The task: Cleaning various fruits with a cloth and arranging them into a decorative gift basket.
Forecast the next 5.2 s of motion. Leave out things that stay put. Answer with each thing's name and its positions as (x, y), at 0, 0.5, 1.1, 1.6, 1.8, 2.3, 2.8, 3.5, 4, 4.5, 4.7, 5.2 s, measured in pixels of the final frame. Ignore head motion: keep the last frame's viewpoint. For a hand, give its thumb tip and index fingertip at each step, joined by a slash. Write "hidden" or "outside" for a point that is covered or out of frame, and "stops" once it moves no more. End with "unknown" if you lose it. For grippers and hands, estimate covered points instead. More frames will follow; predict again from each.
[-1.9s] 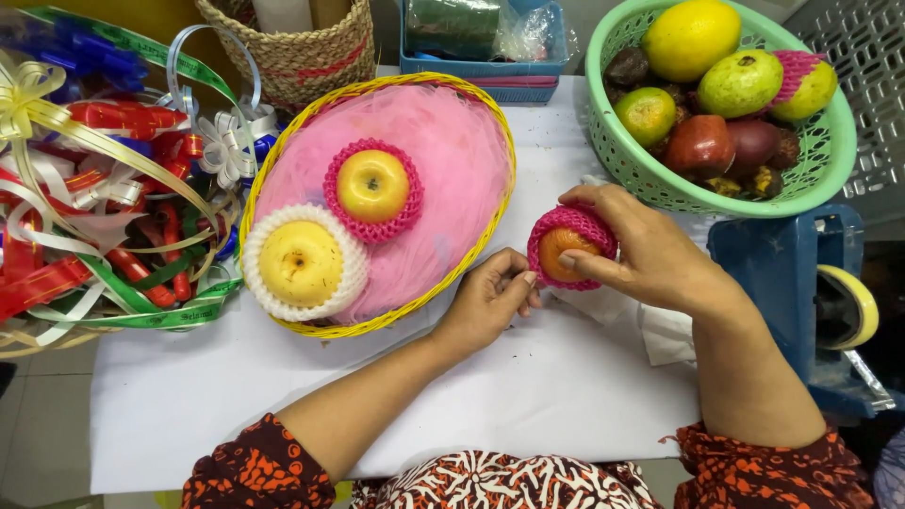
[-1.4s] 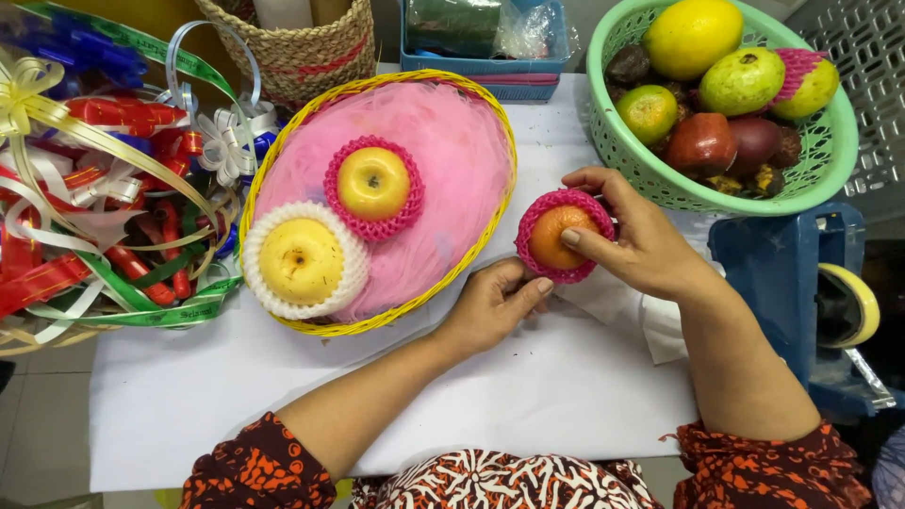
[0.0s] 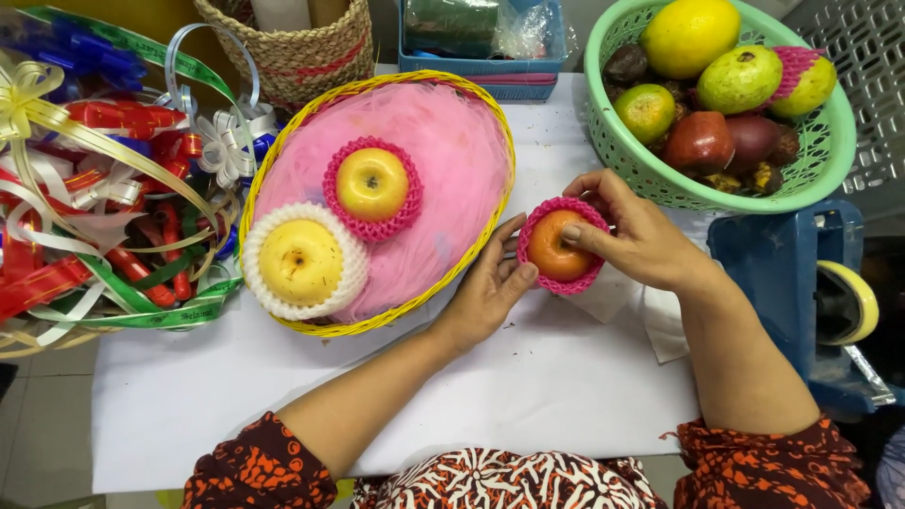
red-orange apple in pink foam net: (563, 246) (553, 258) (549, 263) (542, 261) (537, 260) (541, 260) (554, 274) (551, 273) (542, 259) stops
left hand: (539, 271)/(522, 215) (535, 267)/(532, 214) (530, 260)/(535, 228) (540, 262)/(537, 236) (531, 254)/(533, 234) (531, 259)/(531, 228) (547, 278)/(528, 204) (540, 267)/(535, 216) (537, 261)/(527, 211) (539, 262)/(526, 212) (534, 257)/(533, 225) (532, 258)/(532, 225)
right hand: (567, 225)/(569, 189) (569, 217)/(559, 214) (568, 309)/(546, 212) (566, 237)/(543, 209) (566, 235)/(542, 212) (557, 267)/(541, 211) (546, 238)/(536, 236) (547, 230)/(538, 231) (571, 236)/(568, 221) (578, 233)/(574, 215) (586, 273)/(574, 253) (576, 278)/(569, 260)

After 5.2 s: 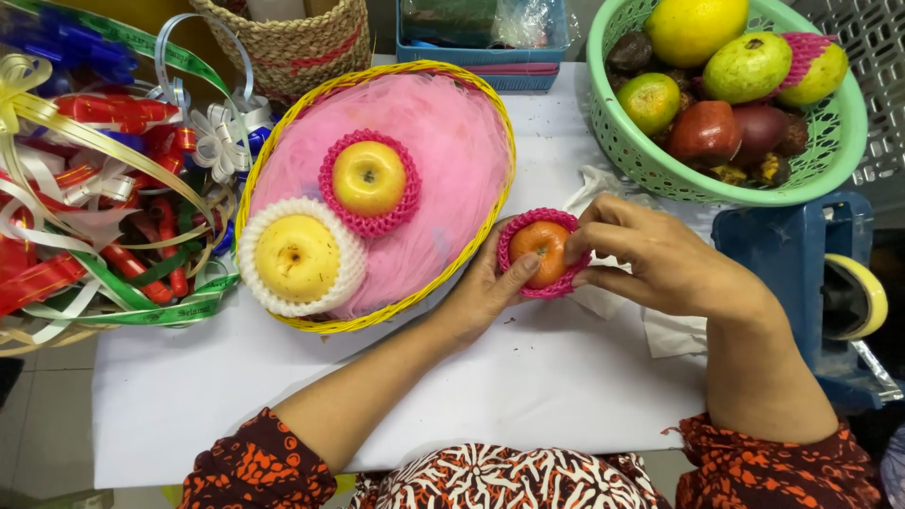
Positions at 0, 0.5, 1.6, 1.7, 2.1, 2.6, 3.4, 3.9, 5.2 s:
red-orange apple in pink foam net: (542, 253) (540, 254) (552, 250) (556, 249) (554, 253) (559, 268) (563, 288) (564, 269) (558, 250)
left hand: (534, 255)/(534, 221) (528, 251)/(536, 220) (516, 248)/(524, 205) (521, 250)/(528, 207) (522, 250)/(533, 209) (526, 255)/(540, 228) (531, 257)/(554, 269) (546, 301)/(547, 235) (514, 250)/(533, 223)
right hand: (578, 276)/(571, 258) (541, 320)/(539, 217) (548, 275)/(551, 213) (559, 267)/(553, 203) (566, 304)/(552, 202) (588, 336)/(551, 217) (592, 319)/(542, 236) (584, 309)/(549, 231) (573, 301)/(542, 207)

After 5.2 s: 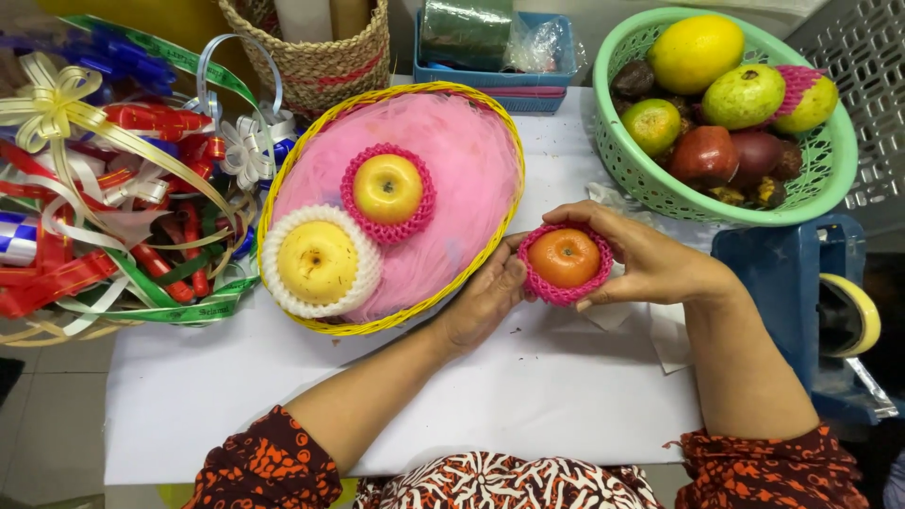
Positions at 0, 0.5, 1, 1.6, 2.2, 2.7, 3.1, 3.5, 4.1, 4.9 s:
red-orange apple in pink foam net: (564, 260) (578, 228) (504, 125) (470, 132) (462, 134) (459, 133) stops
left hand: (522, 259)/(539, 235) (534, 284)/(542, 233) (544, 297)/(556, 257) stops
right hand: (578, 310)/(550, 219) (582, 282)/(571, 183) (503, 177)/(509, 75) (477, 171)/(465, 77) (479, 172)/(447, 77) (476, 172)/(444, 83) (468, 181)/(441, 89) (468, 182)/(444, 73) (476, 176)/(440, 77) (459, 184)/(432, 98)

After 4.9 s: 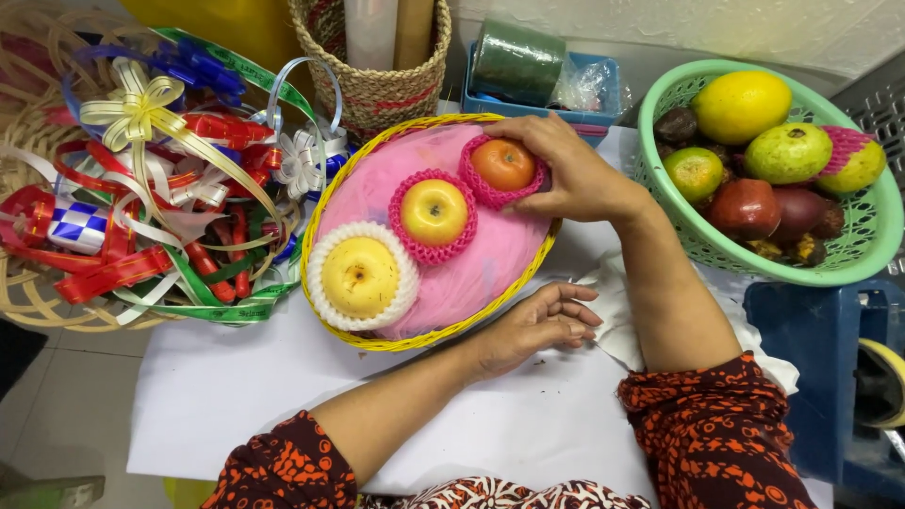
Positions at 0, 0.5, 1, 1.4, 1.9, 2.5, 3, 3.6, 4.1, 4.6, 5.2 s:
left hand: (579, 332)/(594, 296) (580, 332)/(594, 296) (580, 332)/(594, 296) (581, 332)/(595, 296) (581, 333)/(595, 297) (597, 357)/(606, 311) (538, 234)/(526, 164) (510, 230)/(496, 151) (496, 229)/(480, 156) (481, 230)/(457, 149) (477, 233)/(461, 156)
right hand: (503, 215)/(485, 130) (502, 213)/(484, 135) (511, 220)/(495, 114) (508, 207)/(495, 116) (499, 216)/(484, 127) (506, 212)/(496, 110) (515, 195)/(498, 118) (508, 223)/(492, 122) (503, 206)/(492, 125) (503, 209)/(488, 132) (506, 211)/(490, 142)

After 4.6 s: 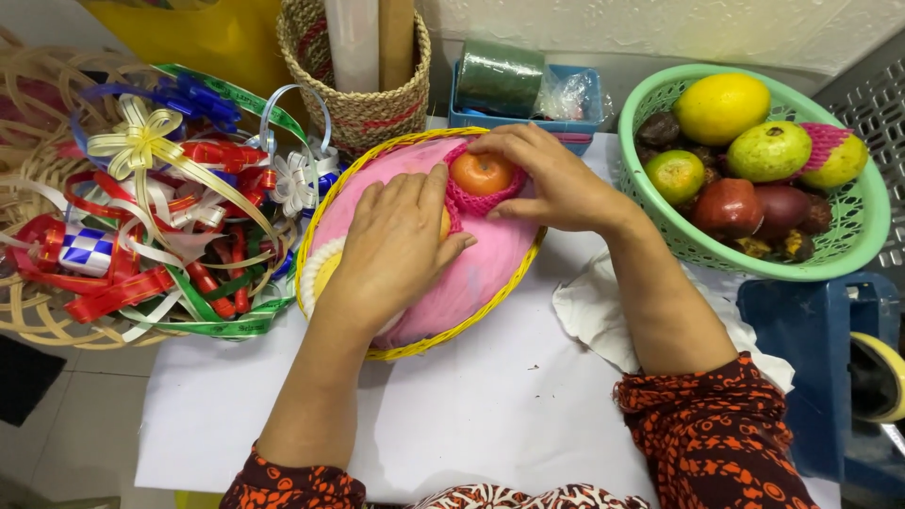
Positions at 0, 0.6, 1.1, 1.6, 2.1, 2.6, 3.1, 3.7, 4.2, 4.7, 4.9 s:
red-orange apple in pink foam net: (482, 174) (483, 180) (496, 156) (493, 173) (484, 180) stops
left hand: (467, 241)/(440, 165) (464, 244)/(445, 171) (463, 243)/(438, 209) (464, 243)/(438, 201) (466, 247)/(453, 176) (476, 255)/(474, 179) (478, 251)/(478, 174) unknown
right hand: (489, 220)/(470, 147) (491, 222)/(472, 157) (498, 200)/(494, 121) (504, 211)/(480, 139) (490, 221)/(471, 151) (479, 223)/(465, 151) (479, 222)/(464, 151) (481, 220)/(464, 142) (499, 211)/(486, 135) (496, 217)/(482, 145) (491, 202)/(482, 130)

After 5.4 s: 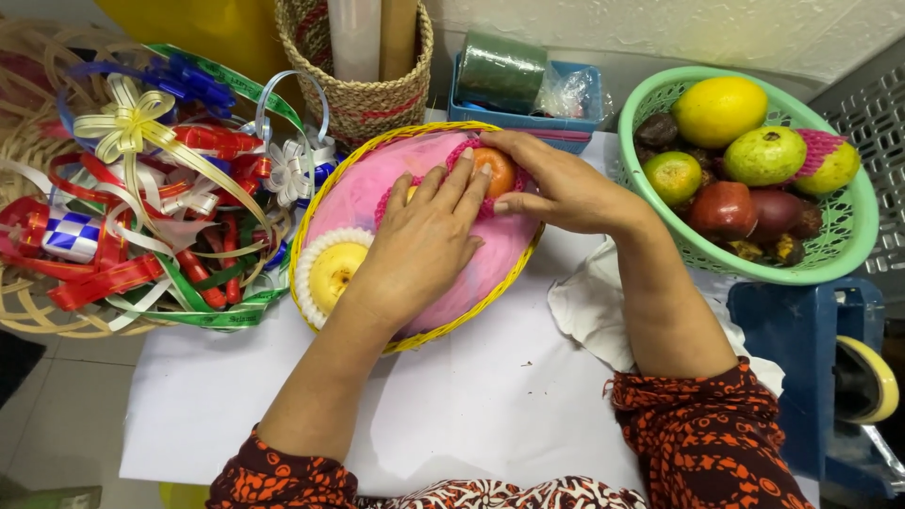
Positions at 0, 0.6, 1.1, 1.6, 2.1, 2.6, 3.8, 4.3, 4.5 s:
left hand: (476, 243)/(486, 170) (475, 245)/(478, 156) (469, 237)/(457, 149) (409, 198)/(392, 115) (393, 196)/(380, 111) (405, 220)/(390, 125) (414, 262)/(435, 180) (396, 228)/(386, 135) (398, 224)/(385, 133)
right hand: (493, 199)/(479, 137) (492, 210)/(482, 141) (489, 211)/(479, 130) (485, 216)/(477, 134) (491, 217)/(483, 125) (500, 216)/(491, 120) (498, 218)/(490, 116) (539, 135)/(504, 101) (506, 187)/(492, 114)

